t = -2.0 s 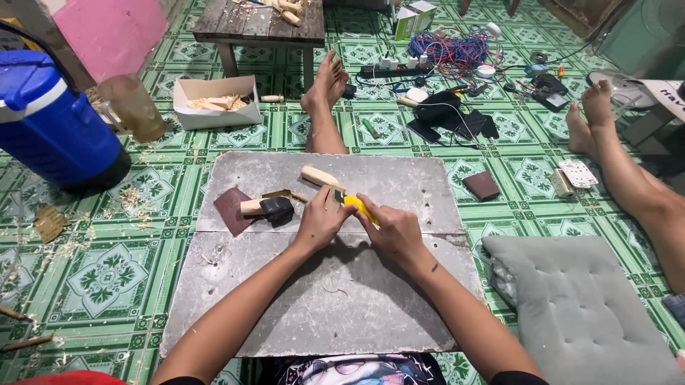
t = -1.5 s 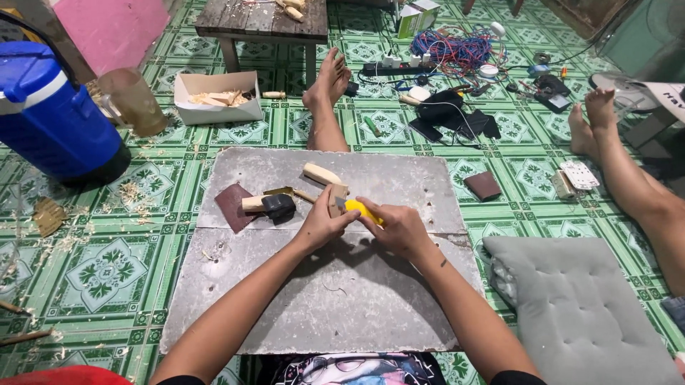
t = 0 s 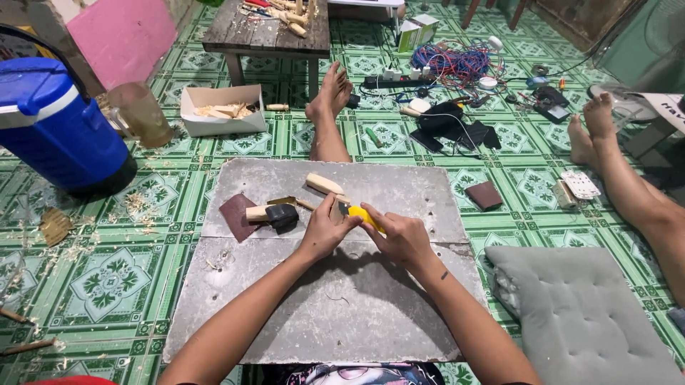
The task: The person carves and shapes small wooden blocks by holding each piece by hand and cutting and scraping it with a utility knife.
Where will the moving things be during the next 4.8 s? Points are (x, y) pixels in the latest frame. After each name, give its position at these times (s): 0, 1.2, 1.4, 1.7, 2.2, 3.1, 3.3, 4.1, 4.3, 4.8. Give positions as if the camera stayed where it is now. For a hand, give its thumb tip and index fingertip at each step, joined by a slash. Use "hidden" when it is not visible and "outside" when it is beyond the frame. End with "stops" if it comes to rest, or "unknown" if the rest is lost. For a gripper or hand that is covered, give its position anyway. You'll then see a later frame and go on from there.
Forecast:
yellow utility knife: (362, 216) (374, 208) (366, 213) (359, 221) stops
squared wooden block: (341, 206) (337, 222) (335, 219) (338, 214) stops
left hand: (364, 217)/(346, 208) (339, 218)/(342, 203) (337, 211)/(343, 200) (350, 225)/(351, 211) (361, 227)/(348, 220) (358, 225)/(356, 222) (361, 227)/(358, 222) (359, 231)/(354, 221) stops
right hand: (366, 224)/(361, 203) (376, 219)/(377, 198) (368, 223)/(368, 202) (362, 231)/(360, 208) stops

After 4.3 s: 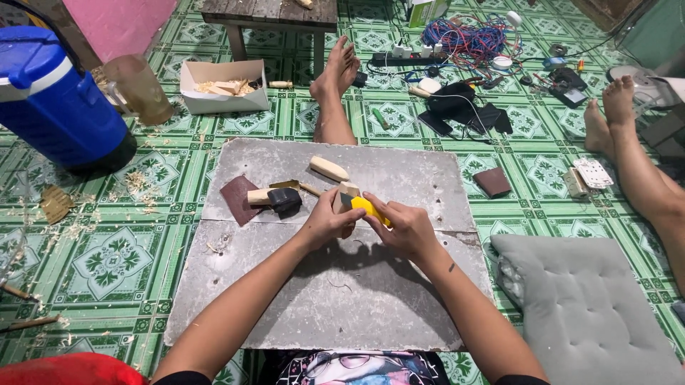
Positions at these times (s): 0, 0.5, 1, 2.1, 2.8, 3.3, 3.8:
yellow utility knife: (364, 205) (364, 204) (365, 204) (365, 203) (369, 197) (365, 204) (372, 189)
left hand: (363, 213)/(356, 203) (364, 212)/(356, 203) (366, 213)/(355, 208) (367, 212)/(357, 203) (367, 203)/(352, 202) (368, 211)/(352, 198) (372, 201)/(351, 199)
right hand: (369, 217)/(364, 192) (368, 215)/(364, 192) (369, 214)/(364, 193) (369, 214)/(365, 193) (373, 209)/(368, 187) (370, 215)/(364, 193) (375, 201)/(376, 179)

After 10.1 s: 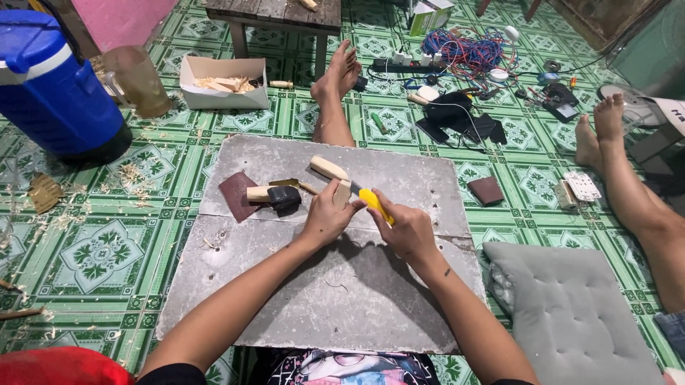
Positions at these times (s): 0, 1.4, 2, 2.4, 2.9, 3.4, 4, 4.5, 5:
left hand: (366, 200)/(346, 199) (368, 214)/(359, 202) (369, 215)/(357, 205) (371, 205)/(353, 201) (369, 214)/(357, 198) (368, 212)/(353, 200) (366, 202)/(346, 197) (372, 222)/(357, 205) (370, 217)/(357, 205)

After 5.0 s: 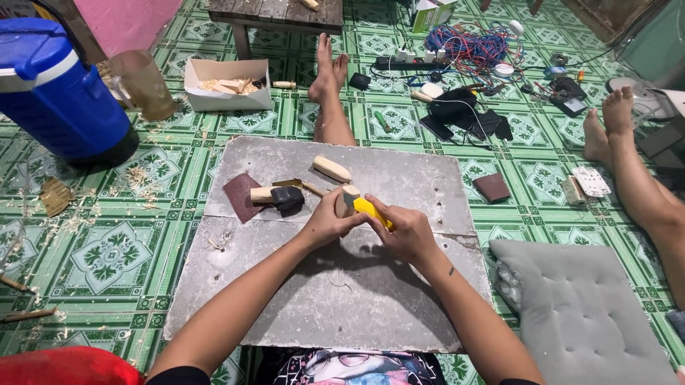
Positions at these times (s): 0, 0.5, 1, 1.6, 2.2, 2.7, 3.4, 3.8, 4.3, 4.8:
yellow utility knife: (366, 207) (365, 208) (366, 204) (367, 206) (365, 208) (369, 202) (388, 188) (394, 182) (389, 190) (388, 192)
left hand: (370, 216)/(357, 204) (371, 214)/(357, 201) (372, 212)/(354, 204) (367, 211)/(349, 199) (368, 214)/(356, 209) (365, 203)/(349, 207) (340, 191)/(347, 175) (349, 190)/(348, 176) (344, 187)/(345, 183) (337, 189)/(343, 182)
right hand: (371, 219)/(367, 195) (369, 218)/(365, 195) (372, 215)/(368, 192) (371, 218)/(368, 194) (371, 218)/(367, 193) (373, 213)/(373, 189) (384, 202)/(391, 173) (391, 196)/(397, 174) (388, 203)/(388, 182) (385, 202)/(386, 184)

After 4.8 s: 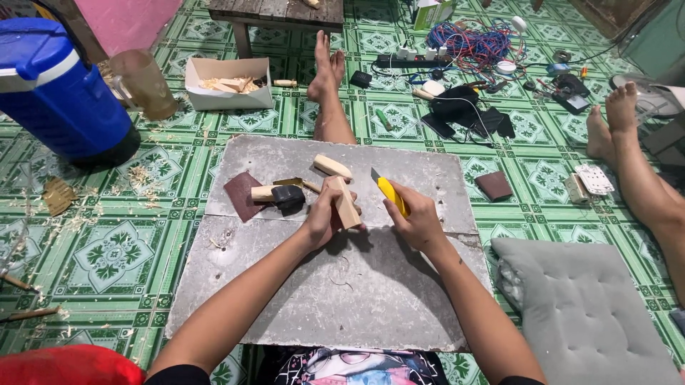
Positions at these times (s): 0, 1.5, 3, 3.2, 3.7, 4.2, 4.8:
yellow utility knife: (389, 189) (372, 205) (370, 203) (370, 202) (370, 201) (396, 187) (367, 209)
squared wooden block: (344, 202) (358, 194) (358, 192) (358, 191) (357, 191) (358, 197) (350, 197)
left hand: (338, 187)/(344, 180) (360, 214)/(356, 183) (358, 210)/(357, 179) (358, 211)/(356, 179) (357, 212)/(357, 181) (359, 210)/(357, 183) (356, 222)/(356, 182)
right hand: (386, 200)/(387, 181) (376, 216)/(373, 193) (372, 213)/(371, 195) (372, 212)/(371, 194) (373, 210)/(372, 193) (391, 193)/(395, 179) (371, 219)/(367, 193)

